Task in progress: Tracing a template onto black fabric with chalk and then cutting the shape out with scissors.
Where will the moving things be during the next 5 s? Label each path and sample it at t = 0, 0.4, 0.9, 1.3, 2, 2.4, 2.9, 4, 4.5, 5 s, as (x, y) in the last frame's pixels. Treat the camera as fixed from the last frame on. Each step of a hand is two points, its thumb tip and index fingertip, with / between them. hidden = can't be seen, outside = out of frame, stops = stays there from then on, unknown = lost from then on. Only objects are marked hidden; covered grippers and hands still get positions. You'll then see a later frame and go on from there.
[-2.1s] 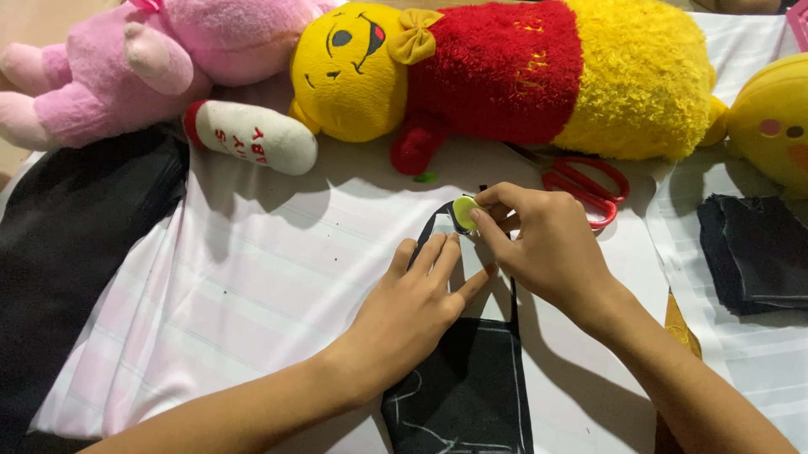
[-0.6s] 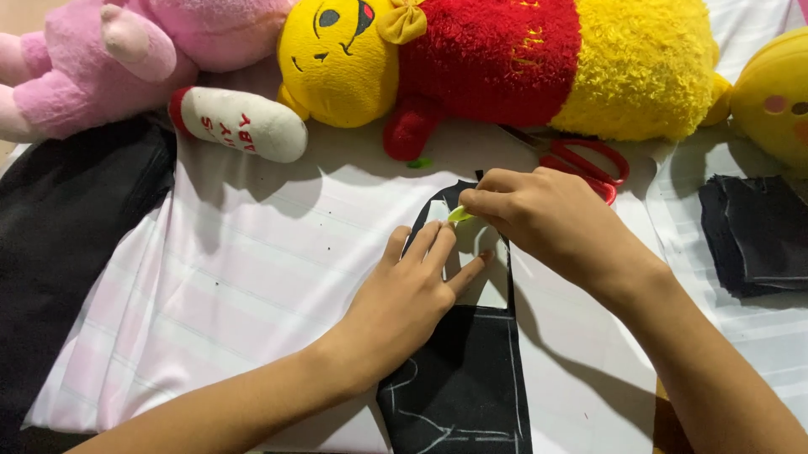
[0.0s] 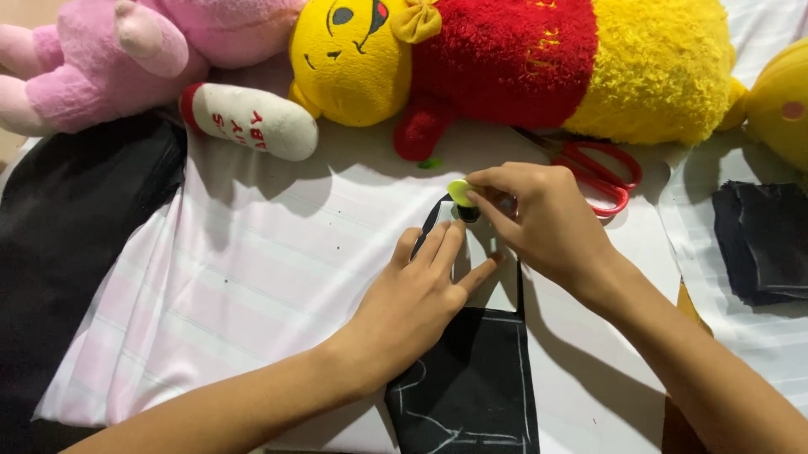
yellow-green tailor's chalk: (462, 193) (446, 195) (435, 193) (435, 210) (448, 207) (457, 205) (470, 205) (420, 216) (427, 220) (401, 251)
left hand: (450, 282)/(495, 253) (455, 287)/(487, 257) (458, 289)/(491, 257) (451, 291)/(491, 255) (437, 298)/(491, 259) (440, 289)/(472, 262) (500, 294)/(494, 268) (527, 288)/(503, 266) (529, 289)/(504, 260) (525, 291)/(510, 249)
right hand: (470, 198)/(463, 189) (457, 191)/(452, 190) (449, 190)/(442, 188) (460, 213)/(437, 205) (441, 252)/(436, 259) (468, 210)/(463, 196) (481, 214)/(477, 201) (437, 218)/(426, 213) (473, 218)/(437, 222) (413, 249)/(407, 252)

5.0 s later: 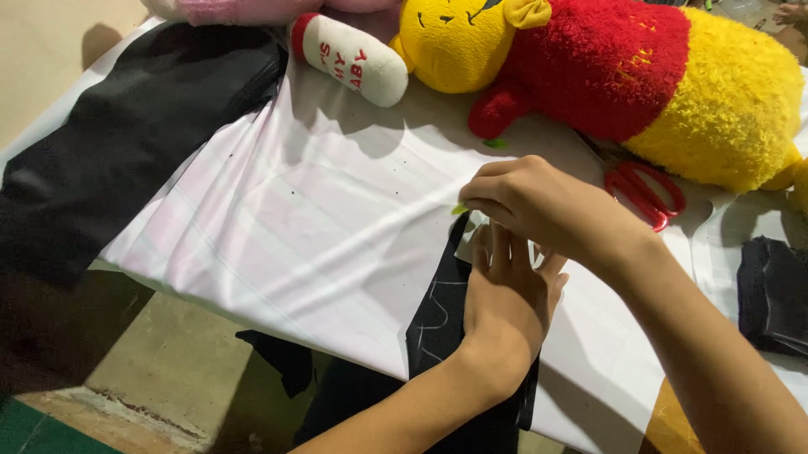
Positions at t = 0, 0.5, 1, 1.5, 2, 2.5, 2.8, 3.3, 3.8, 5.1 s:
yellow-green tailor's chalk: (461, 208) (475, 203) (467, 229) (445, 271) (565, 184) (569, 206) (531, 237) (491, 250) (491, 246) (483, 251)
left hand: (557, 278)/(552, 239) (559, 277)/(547, 244) (562, 280)/(544, 245) (505, 294)/(516, 300) (566, 269)/(542, 249) (530, 213)/(530, 209) (482, 246)/(512, 220) (443, 277)/(502, 227) stops
right hand: (474, 208)/(465, 211) (491, 204)/(490, 208) (516, 230)/(503, 239) (481, 263)/(495, 277) (572, 183)/(574, 175) (577, 202)/(577, 188) (538, 239)/(536, 224) (496, 257)/(495, 241) (499, 255)/(497, 239) (495, 259)/(493, 244)

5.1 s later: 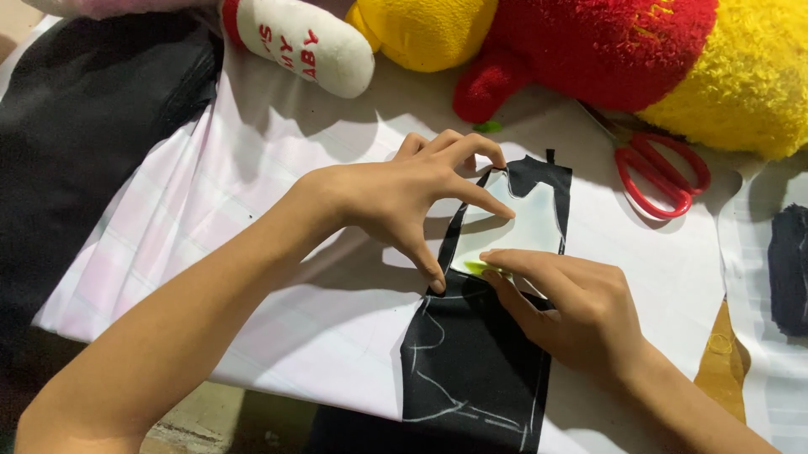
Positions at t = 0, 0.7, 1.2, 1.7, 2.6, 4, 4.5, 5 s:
yellow-green tailor's chalk: (480, 267) (458, 271) (433, 268) (450, 267) (437, 269) (599, 239) (707, 208) (680, 212)
pale vest-shaped template: (511, 232) (511, 232) (511, 232) (511, 232) (511, 232) (511, 232) (622, 177) (627, 174)
chalk-marked black fabric strip: (486, 310) (486, 310) (486, 310) (486, 310) (486, 310) (486, 310) (486, 310) (483, 272)
left hand: (437, 299)/(506, 228) (436, 297)/(501, 229) (432, 298)/(500, 230) (433, 299)/(503, 230) (428, 301)/(503, 229) (470, 276)/(531, 173) (498, 264)/(523, 173) (488, 125)/(487, 96)
right hand: (494, 274)/(490, 259) (479, 276)/(480, 270) (460, 277)/(469, 272) (469, 275)/(474, 268) (462, 276)/(463, 263) (570, 214)/(564, 208) (660, 156)/(658, 172) (604, 182)/(631, 147)

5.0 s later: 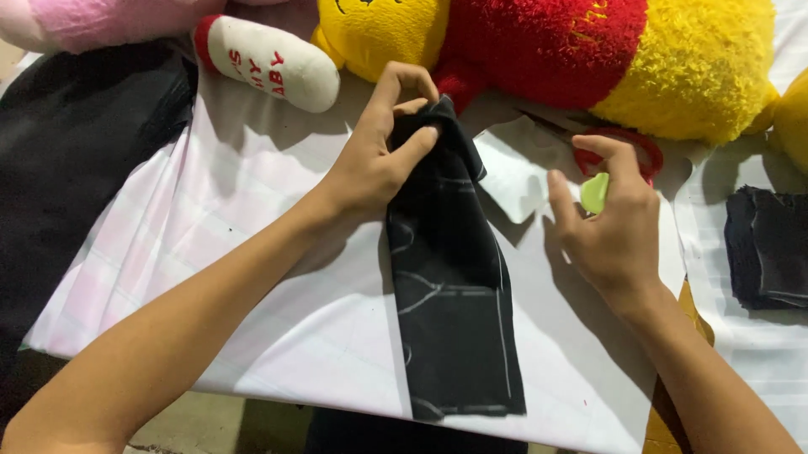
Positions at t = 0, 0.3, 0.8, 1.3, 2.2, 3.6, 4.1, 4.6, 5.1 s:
yellow-green tailor's chalk: (595, 193) (528, 206) (525, 212) stops
chalk-marked black fabric strip: (451, 267) (460, 270) (458, 288) (460, 283) (459, 271) stops
red-handled scissors: (596, 146) (596, 146) (592, 148) (573, 178) (531, 216) (577, 197) stops
left hand: (437, 128)/(432, 103) (461, 173)/(479, 78) (494, 211)/(510, 186) (481, 188)/(514, 148) (499, 194)/(510, 122) (475, 192)/(510, 199) (501, 213)/(520, 190) (500, 202)/(517, 174) (498, 206)/(514, 185)
right hand: (555, 175)/(576, 142) (527, 214)/(524, 151) (592, 175)/(608, 157) (571, 185)/(591, 172) (511, 228)/(503, 219) (535, 212)/(536, 222) (527, 218)/(530, 227) stops

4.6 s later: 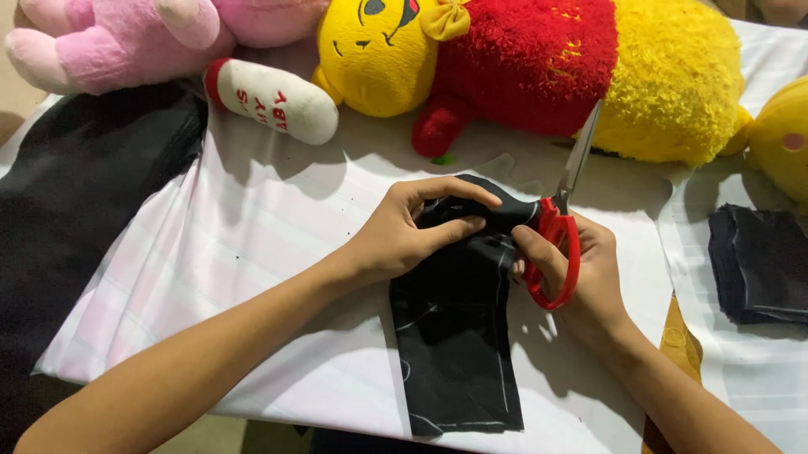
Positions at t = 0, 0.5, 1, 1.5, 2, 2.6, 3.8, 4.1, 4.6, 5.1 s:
chalk-marked black fabric strip: (454, 296) (454, 296) (457, 296) (443, 273) (448, 283) stops
red-handled scissors: (558, 217) (556, 217) (556, 216) (572, 256) (560, 273) stops
left hand: (487, 225)/(501, 200) (485, 229)/(499, 210) (491, 230)/(502, 211) (468, 208)/(465, 159) (480, 244)/(490, 182) (480, 244)/(488, 181) (485, 252)/(494, 188) (485, 252)/(495, 186) (487, 257)/(497, 187) (480, 230)/(482, 190)
right hand: (513, 234)/(517, 248) (515, 234)/(517, 242) (513, 231)/(517, 239) (546, 276)/(580, 291) (539, 295)/(587, 301) (532, 296)/(584, 308) (526, 299)/(581, 308) (525, 297)/(582, 312) (526, 295)/(574, 313) (527, 294)/(579, 309)

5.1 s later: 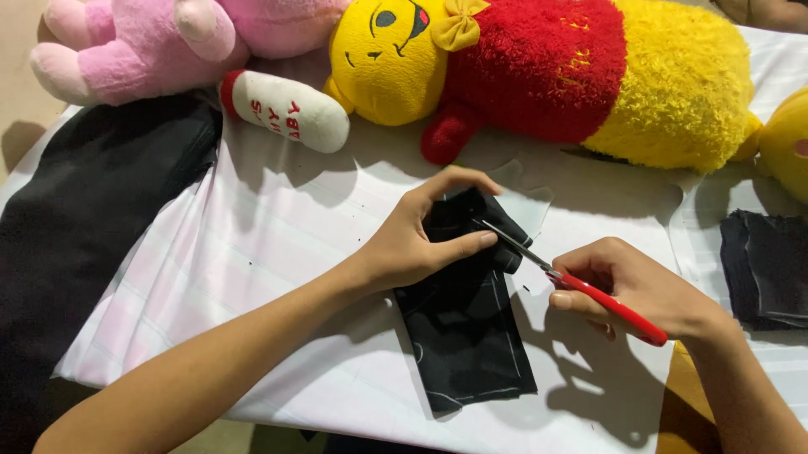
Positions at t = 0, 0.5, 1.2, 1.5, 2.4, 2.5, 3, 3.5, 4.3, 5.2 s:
left hand: (494, 236)/(495, 197) (497, 248)/(505, 204) (500, 254)/(509, 198) (500, 253)/(508, 194) (501, 252)/(507, 191) (501, 251)/(507, 193) (485, 222)/(495, 187) (490, 232)/(495, 190) (495, 267)/(512, 208) (485, 228)/(489, 169)
right hand: (540, 300)/(593, 315) (540, 303)/(588, 316) (545, 307)/(590, 316) (541, 305)/(592, 313) (534, 293)/(595, 314) (533, 295)/(595, 316) (543, 282)/(597, 308) (549, 297)/(597, 311) (543, 307)/(592, 322) (552, 300)/(594, 316)

